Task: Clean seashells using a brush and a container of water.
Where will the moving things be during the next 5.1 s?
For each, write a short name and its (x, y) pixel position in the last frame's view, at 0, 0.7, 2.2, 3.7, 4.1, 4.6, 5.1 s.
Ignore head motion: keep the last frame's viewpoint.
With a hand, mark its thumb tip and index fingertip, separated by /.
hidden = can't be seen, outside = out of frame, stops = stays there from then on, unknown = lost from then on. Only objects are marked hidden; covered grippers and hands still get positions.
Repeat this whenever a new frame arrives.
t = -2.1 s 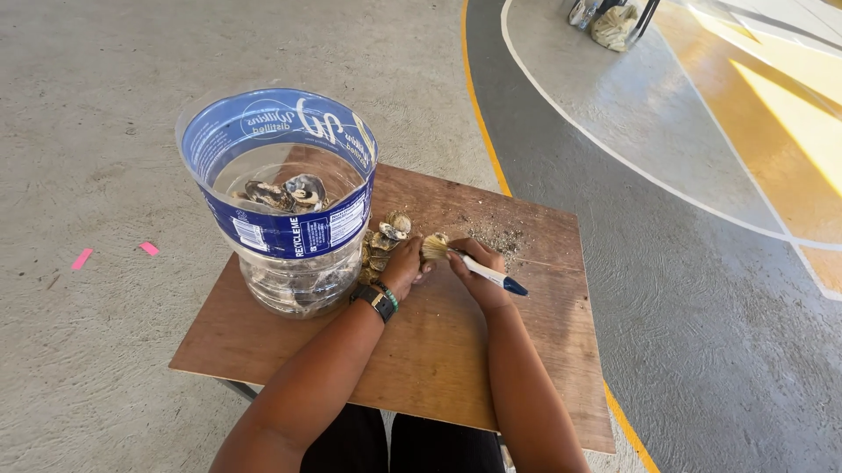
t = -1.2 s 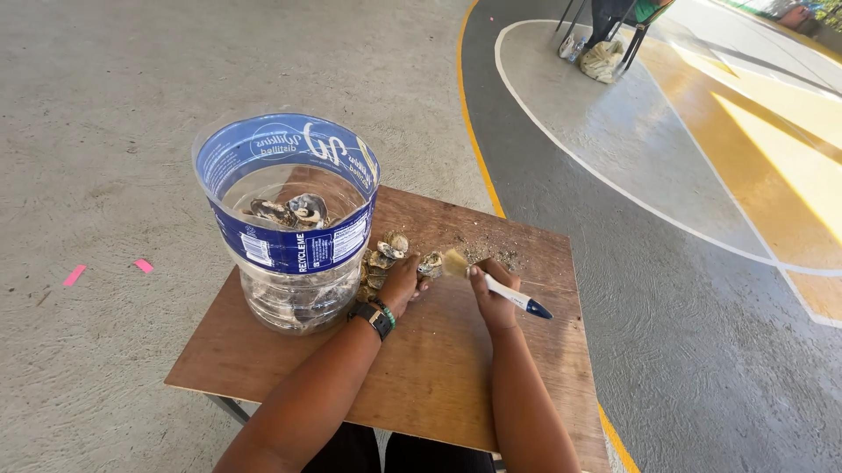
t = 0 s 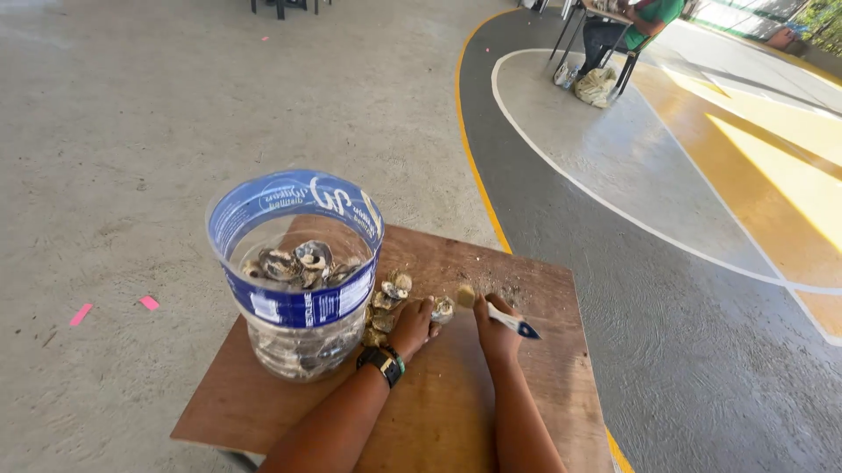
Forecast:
white-handled paintbrush with blue tip: (497, 314) (499, 319) (541, 344) (517, 331) (515, 330) (522, 332) (510, 342)
left hand: (432, 297)/(432, 322) (439, 314)/(439, 320) (445, 309)/(440, 329) (440, 298)/(433, 322) stops
right hand: (479, 296)/(479, 306) (483, 297)/(485, 304) (527, 318)/(522, 335) (497, 311)/(500, 327) (495, 308)/(497, 316) (502, 308)/(507, 326) (486, 317)/(487, 332)

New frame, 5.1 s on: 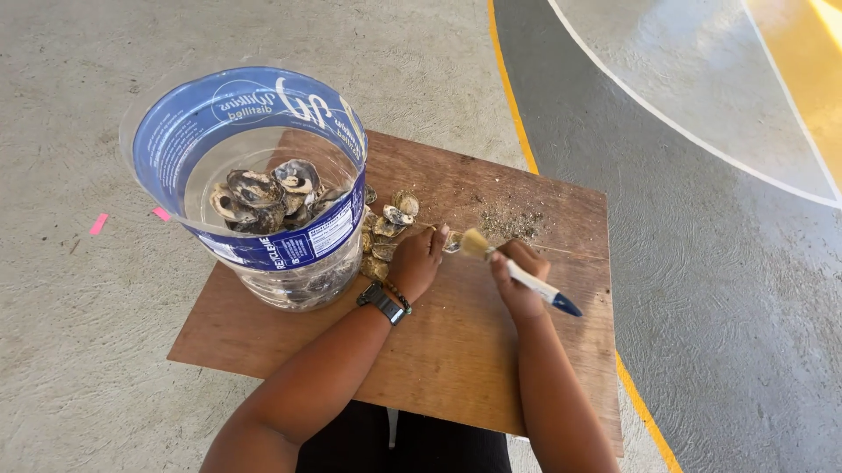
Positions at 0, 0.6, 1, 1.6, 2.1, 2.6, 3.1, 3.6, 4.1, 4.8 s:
white-handled paintbrush with blue tip: (520, 275) (502, 267) (495, 279) (511, 260) (534, 251) (526, 258) (507, 268) (504, 266) (493, 267) (520, 270)
small oyster shell: (451, 242) (450, 239) (453, 240) (446, 238) (445, 219) (455, 232) (458, 232) (458, 233) (452, 237) (449, 235)
left hand: (444, 229)/(439, 251) (445, 227)/(443, 249) (443, 225)/(438, 252) (433, 219)/(426, 250) (446, 229)/(444, 218) (457, 245)/(456, 215) (459, 248)/(457, 220) (453, 246)/(462, 216) (444, 223)/(449, 238) (438, 224)/(445, 246)
right hand: (493, 248)/(494, 264) (477, 244)/(481, 256) (464, 255)/(475, 265) (488, 234)/(497, 247) (517, 226)/(515, 237) (503, 231)/(508, 242) (482, 241)/(483, 248) (478, 245)/(484, 254) (470, 244)/(477, 252) (496, 239)/(494, 256)

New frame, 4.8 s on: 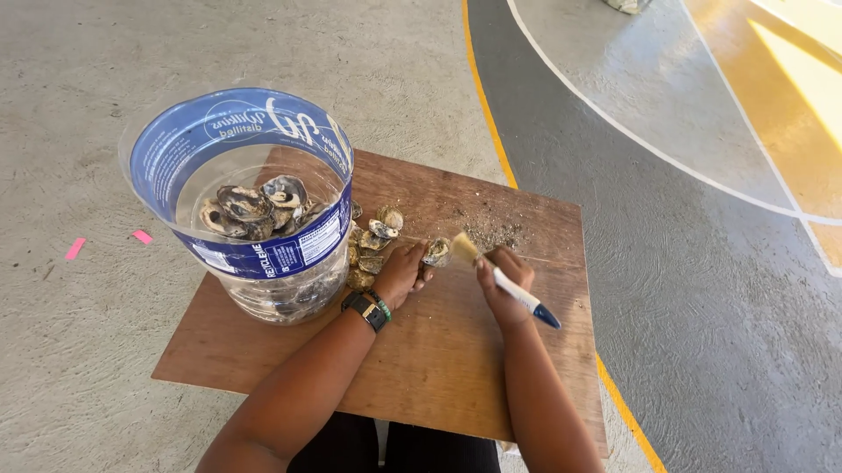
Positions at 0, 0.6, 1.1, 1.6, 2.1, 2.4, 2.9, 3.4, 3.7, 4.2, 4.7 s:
white-handled paintbrush with blue tip: (505, 282) (492, 274) (496, 271) (505, 265) (515, 269) (491, 269) (516, 271) (505, 283) (513, 267) stops
right hand: (482, 253)/(480, 269) (465, 257)/(470, 270) (474, 252)/(479, 264) (485, 244)/(490, 256) (494, 245)/(498, 260) (473, 253)/(475, 264) (496, 249)/(499, 267) (481, 260)/(482, 276) (494, 245)/(496, 259) stops

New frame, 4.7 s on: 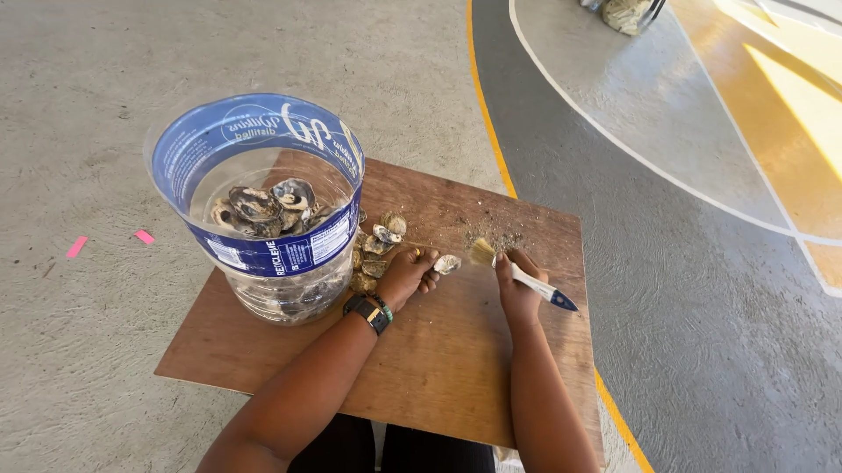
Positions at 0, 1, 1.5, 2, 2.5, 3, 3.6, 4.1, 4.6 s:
white-handled paintbrush with blue tip: (520, 276) (511, 278) (502, 276) (519, 272) (528, 275) (519, 281) (495, 288) (501, 276) (510, 272)
left hand: (436, 253)/(436, 266) (450, 268)/(438, 267) (443, 272)/(442, 265) (437, 268)/(441, 264) (450, 264)/(443, 260) (441, 255)/(440, 267) stops
right hand: (501, 253)/(501, 265) (491, 255)/(493, 265) (483, 261)/(488, 270) (496, 250)/(502, 261) (504, 252)/(507, 260) (499, 256)/(497, 268) (467, 270)/(477, 279) (473, 266)/(478, 271) (488, 257)/(492, 267)

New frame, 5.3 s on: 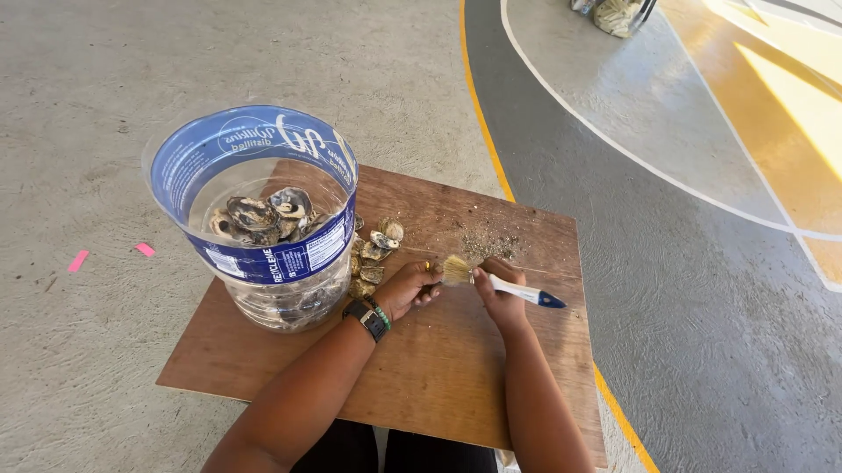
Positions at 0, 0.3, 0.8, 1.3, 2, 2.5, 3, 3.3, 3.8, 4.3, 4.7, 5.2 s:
white-handled paintbrush with blue tip: (503, 285) (525, 279) (506, 285) (494, 290) (520, 283) (507, 289) (498, 281) (530, 285) (517, 285) (508, 288) (523, 283) (515, 285)
left hand: (442, 270)/(439, 281) (444, 270)/(441, 281) (445, 274)/(442, 283) (438, 261)/(431, 277) (437, 261)/(428, 274) (433, 259)/(423, 275) (437, 265)/(433, 279) (438, 265)/(432, 277) (439, 267)/(434, 277) (438, 265)/(434, 276) (436, 262)/(427, 274) (443, 271)/(437, 280)
right hand: (484, 265)/(482, 278) (504, 256)/(498, 272) (486, 265)/(482, 275) (467, 275)/(475, 281) (492, 262)/(501, 271) (486, 265)/(486, 281) (472, 268)/(475, 276) (505, 262)/(504, 277) (493, 263)/(493, 278) (487, 266)/(487, 283) (503, 262)/(498, 274) (496, 263)/(494, 281)

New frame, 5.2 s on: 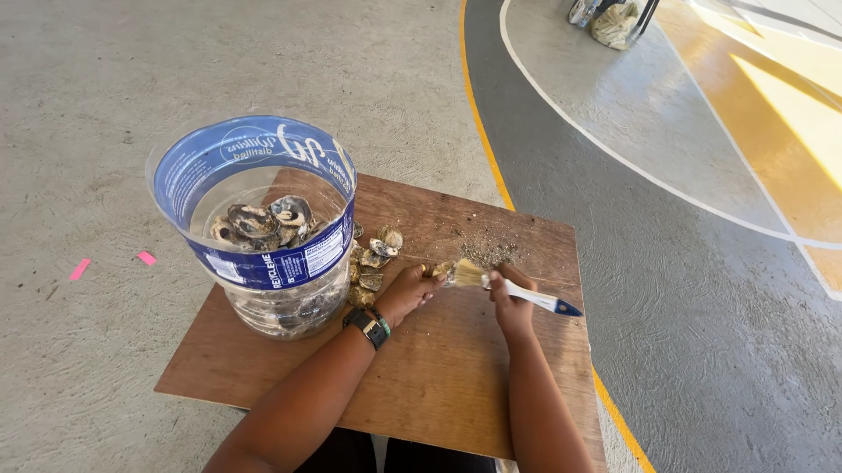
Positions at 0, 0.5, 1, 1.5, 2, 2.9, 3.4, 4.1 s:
white-handled paintbrush with blue tip: (516, 290) (497, 289) (510, 281) (518, 281) (519, 280) (511, 283) (496, 282) (517, 279)
left hand: (445, 277)/(439, 285) (451, 297)/(436, 290) (449, 297)/(434, 289) (449, 297)/(434, 289) (450, 297)/(435, 289) (454, 297)/(438, 289) (451, 300)/(440, 294) (448, 304)/(435, 296)
right hand: (497, 268)/(495, 286) (474, 275)/(479, 281) (486, 269)/(488, 277) (489, 267)/(495, 278) (493, 264)/(493, 273) (482, 269)/(483, 280) (476, 273)/(473, 280) (491, 266)/(488, 269)

